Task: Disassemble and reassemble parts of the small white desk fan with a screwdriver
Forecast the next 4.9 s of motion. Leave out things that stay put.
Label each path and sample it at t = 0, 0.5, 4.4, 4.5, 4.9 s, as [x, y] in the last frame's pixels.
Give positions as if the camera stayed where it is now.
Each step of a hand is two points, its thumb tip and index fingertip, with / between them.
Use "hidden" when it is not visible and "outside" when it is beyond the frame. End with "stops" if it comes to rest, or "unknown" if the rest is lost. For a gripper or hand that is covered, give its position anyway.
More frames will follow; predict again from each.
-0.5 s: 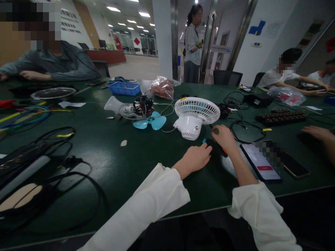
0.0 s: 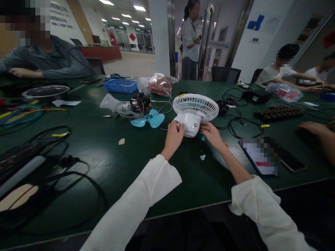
small white desk fan: [193, 114] [189, 115] [179, 122] stops
left hand: [183, 125]/[180, 124] [192, 135]/[182, 129] [178, 144]/[176, 151] [178, 144]/[177, 150] [183, 131]/[186, 126]

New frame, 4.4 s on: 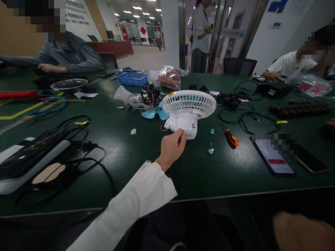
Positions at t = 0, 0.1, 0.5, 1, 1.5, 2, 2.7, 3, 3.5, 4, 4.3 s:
left hand: [186, 135]/[184, 141] [186, 134]/[185, 141] [191, 121]/[194, 117] [191, 129]/[196, 121] [194, 130]/[199, 124] [194, 130]/[199, 124] [194, 130]/[199, 124] [194, 130]/[199, 125] [194, 130]/[199, 124] [213, 154]/[217, 148] [209, 154]/[213, 152]

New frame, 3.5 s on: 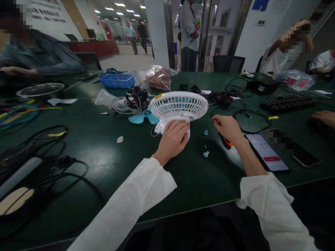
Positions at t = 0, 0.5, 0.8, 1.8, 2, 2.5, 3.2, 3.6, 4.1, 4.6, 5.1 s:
light blue fan knob: [206, 154] hidden hidden [196, 131] [193, 130] [195, 128] [197, 125] [191, 128] stops
left hand: [187, 134]/[191, 128] [209, 159]/[212, 152] [205, 159]/[208, 156] [196, 141]/[198, 141] [194, 141]/[197, 139] [190, 137]/[194, 135] [185, 133]/[189, 129] [185, 133]/[189, 127] stops
right hand: [216, 122]/[211, 120] [207, 128]/[203, 127] [202, 131]/[200, 130] [202, 132]/[198, 131] [202, 132]/[197, 129] [196, 135]/[191, 132] [198, 127]/[195, 125] [194, 132]/[188, 124] [195, 130]/[190, 119] [194, 131]/[188, 126] [195, 130]/[190, 126]

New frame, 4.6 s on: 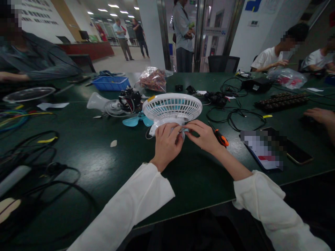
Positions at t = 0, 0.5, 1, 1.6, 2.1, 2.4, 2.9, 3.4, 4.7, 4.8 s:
light blue fan knob: [186, 130] [186, 129] [192, 124] [186, 128] [184, 130] [183, 130] [183, 130] [184, 130] [189, 126] [188, 126]
right hand: [188, 133]/[182, 129] [189, 133]/[184, 129] [195, 124]/[191, 123] [190, 128]/[185, 125] [188, 132]/[184, 128] [188, 133]/[184, 130] [186, 134]/[183, 130] [184, 134]/[183, 130] [190, 129]/[186, 125] [191, 129]/[186, 125]

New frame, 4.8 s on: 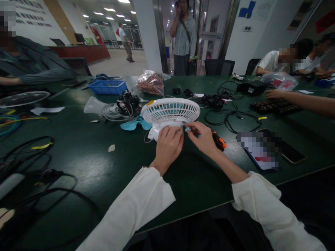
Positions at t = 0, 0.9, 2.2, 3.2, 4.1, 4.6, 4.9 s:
light blue fan knob: [187, 129] [184, 132] [185, 132] [189, 129] [185, 137] [185, 133] [185, 131]
left hand: [182, 136]/[184, 133] [178, 138]/[182, 128] [179, 139]/[184, 130] [179, 138]/[183, 131] [184, 140]/[185, 135] [181, 139]/[182, 131] [174, 135]/[177, 127]

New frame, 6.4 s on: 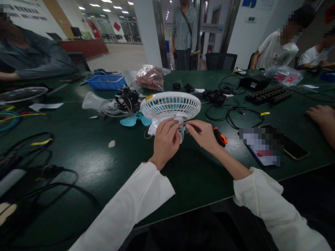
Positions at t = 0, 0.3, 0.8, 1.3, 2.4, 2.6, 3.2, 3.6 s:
orange and black screwdriver: [220, 137] [220, 137] [219, 136] [219, 117] [220, 113] [217, 117] [216, 120] [214, 120]
left hand: [178, 133]/[183, 126] [177, 133]/[182, 126] [183, 136]/[189, 127] [184, 135]/[185, 123] [205, 152]/[206, 142] [202, 146]/[200, 143] [201, 142]/[201, 143] [203, 144]/[204, 148]
right hand: [187, 127]/[184, 126] [190, 128]/[186, 129] [210, 119]/[211, 121] [218, 116]/[218, 112] [221, 109]/[220, 110] [217, 113]/[217, 114] [215, 114]/[215, 115] [213, 116]/[213, 116]

